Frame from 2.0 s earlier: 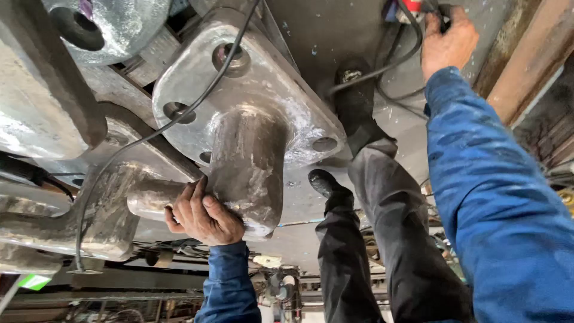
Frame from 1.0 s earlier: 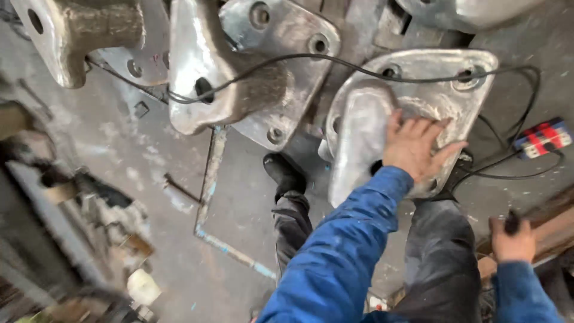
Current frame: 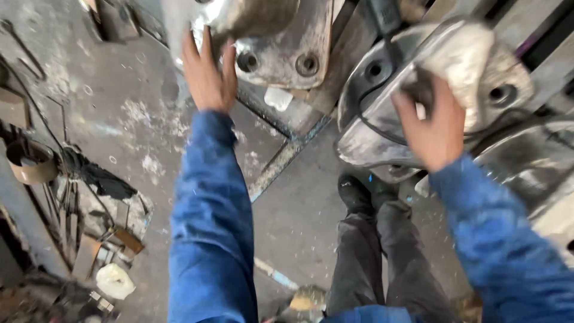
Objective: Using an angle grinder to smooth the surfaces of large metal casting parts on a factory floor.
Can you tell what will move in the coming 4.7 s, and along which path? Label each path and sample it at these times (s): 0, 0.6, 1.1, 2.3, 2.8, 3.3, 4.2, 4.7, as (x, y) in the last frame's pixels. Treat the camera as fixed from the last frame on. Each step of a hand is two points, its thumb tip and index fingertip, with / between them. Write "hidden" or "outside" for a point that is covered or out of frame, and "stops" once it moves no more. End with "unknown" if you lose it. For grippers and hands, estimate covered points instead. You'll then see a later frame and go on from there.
teal angle grinder with red wheel: (386, 13) (364, 19) (300, 121) (352, 74) (342, 54) (347, 48) (348, 46) (340, 54)
left hand: (234, 45)/(207, 25) (262, 31)/outside (249, 37)/outside (318, 122)/(322, 108) (317, 103)/(319, 95) (316, 91)/(330, 108) (328, 83)/(324, 83) (330, 82)/(312, 113)
right hand: (397, 99)/(420, 69) (353, 0)/(360, 0) (268, 138)/(296, 144) (353, 59)/(352, 66) (333, 48)/(342, 58) (337, 44)/(342, 51) (340, 28)/(349, 39) (318, 56)/(336, 75)

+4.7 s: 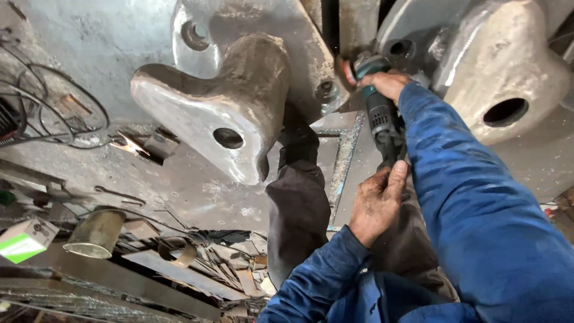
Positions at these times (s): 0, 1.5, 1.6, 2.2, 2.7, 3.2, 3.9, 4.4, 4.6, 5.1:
teal angle grinder with red wheel: (376, 92) (384, 112) (382, 115) (374, 129) (360, 124) (338, 104) (320, 139) (295, 155) (315, 139) (290, 156)
left hand: (404, 164)/(400, 191) (418, 201)/(394, 225) (416, 206)/(392, 228) (408, 224)/(383, 238) (388, 209)/(380, 208) (235, 139)/(206, 130) (240, 136)/(208, 120) (236, 139)/(208, 123) (230, 135)/(206, 124) (238, 137)/(210, 122)
right hand: (347, 91)/(369, 85) (355, 104)/(386, 100) (357, 106)/(385, 107) (345, 120)/(350, 121) (352, 138)/(378, 111) (337, 120)/(361, 92) (312, 156)/(336, 135) (294, 167)/(307, 146) (309, 158)/(331, 137) (284, 168)/(306, 155)

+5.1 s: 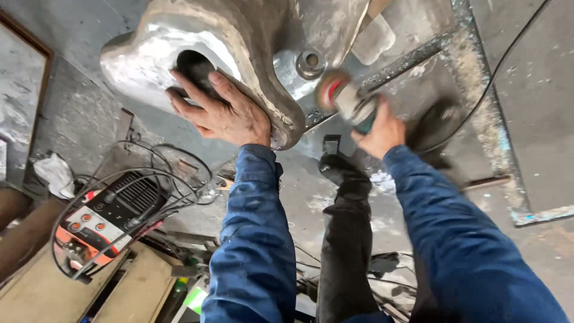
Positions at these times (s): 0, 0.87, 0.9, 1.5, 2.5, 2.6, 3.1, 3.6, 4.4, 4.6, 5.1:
teal angle grinder with red wheel: (357, 109) (352, 104) (354, 104) (378, 67) (345, 121) (345, 119) (338, 126) (326, 138) (334, 126) (346, 116) (363, 111)
left hand: (214, 78)/(174, 75) (216, 125)/(180, 103) (216, 131)/(181, 108) (257, 147)/(237, 132) (259, 243)/(226, 213) (277, 268)/(269, 229) (328, 189)/(307, 162) (322, 167)/(311, 149) (325, 160)/(312, 142) (338, 155)/(322, 139) (363, 151)/(341, 138)
right hand: (357, 130)/(379, 94) (337, 116)/(371, 95) (339, 113)/(374, 91) (364, 68)/(401, 45) (338, 126)/(357, 110) (338, 123)/(357, 109) (328, 132)/(358, 114) (316, 151)/(341, 135) (325, 139)/(348, 119) (336, 124)/(352, 104) (352, 117)/(368, 92)

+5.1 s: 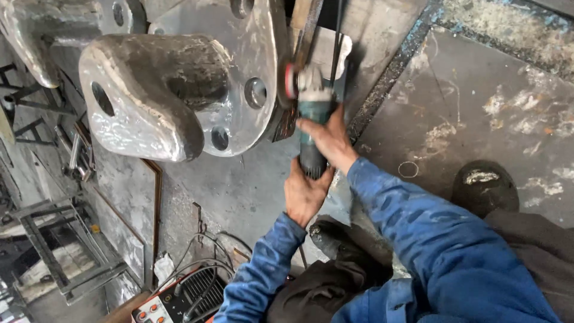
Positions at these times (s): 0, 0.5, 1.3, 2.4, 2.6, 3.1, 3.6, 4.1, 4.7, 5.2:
teal angle grinder with red wheel: (313, 115) (313, 68) (307, 84) (300, 165) (299, 160) (295, 167) (267, 202) (266, 183) (283, 168) (252, 183)
left hand: (335, 166)/(309, 161) (344, 124)/(318, 122) (333, 137)/(310, 136) (312, 209)/(292, 187) (305, 208)/(288, 186) (301, 214)/(281, 193) (304, 233)/(290, 220) (308, 215)/(305, 199) (341, 169)/(335, 170) (301, 199)/(307, 179)
right hand: (287, 120)/(323, 97) (286, 74)/(330, 53) (287, 93)/(327, 65) (277, 175)/(300, 155) (278, 168)/(302, 154) (277, 174)/(295, 160) (254, 224)/(265, 189) (254, 203)/(250, 165) (254, 214)/(234, 183) (244, 215)/(220, 183)

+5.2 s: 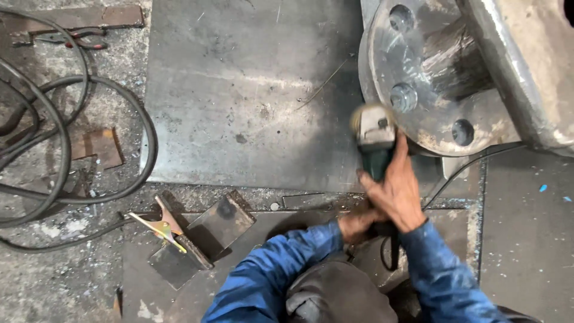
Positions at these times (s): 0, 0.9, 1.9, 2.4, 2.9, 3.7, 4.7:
teal angle grinder with red wheel: (377, 157) (523, 204) outside outside outside outside outside
left hand: (389, 217)/(393, 205) (470, 275)/(487, 245) (545, 90)/(500, 83) outside/(568, 132) (566, 140)/(547, 121) (550, 131)/(538, 131) outside
right hand: (359, 173)/(399, 130) (492, 217)/outside outside outside outside outside outside

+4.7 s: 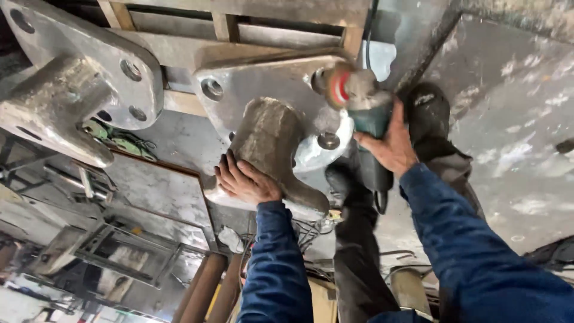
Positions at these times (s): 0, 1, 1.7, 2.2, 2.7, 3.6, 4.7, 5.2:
teal angle grinder with red wheel: (370, 126) (393, 88) (332, 25) (322, 15) (355, 8) (359, 10) outside outside
left hand: (240, 162)/(229, 151) (244, 159)/(235, 146) (244, 156)/(235, 144) (243, 154)/(235, 143) (238, 152)/(230, 139) (242, 154)/(234, 143) stops
right hand: (348, 131)/(383, 88) (365, 100)/(388, 60) (319, 31)/(316, 9) (308, 23)/(311, 12) (341, 11)/outside (349, 12)/(348, 13) (355, 7)/(364, 14) (356, 1)/(366, 10)

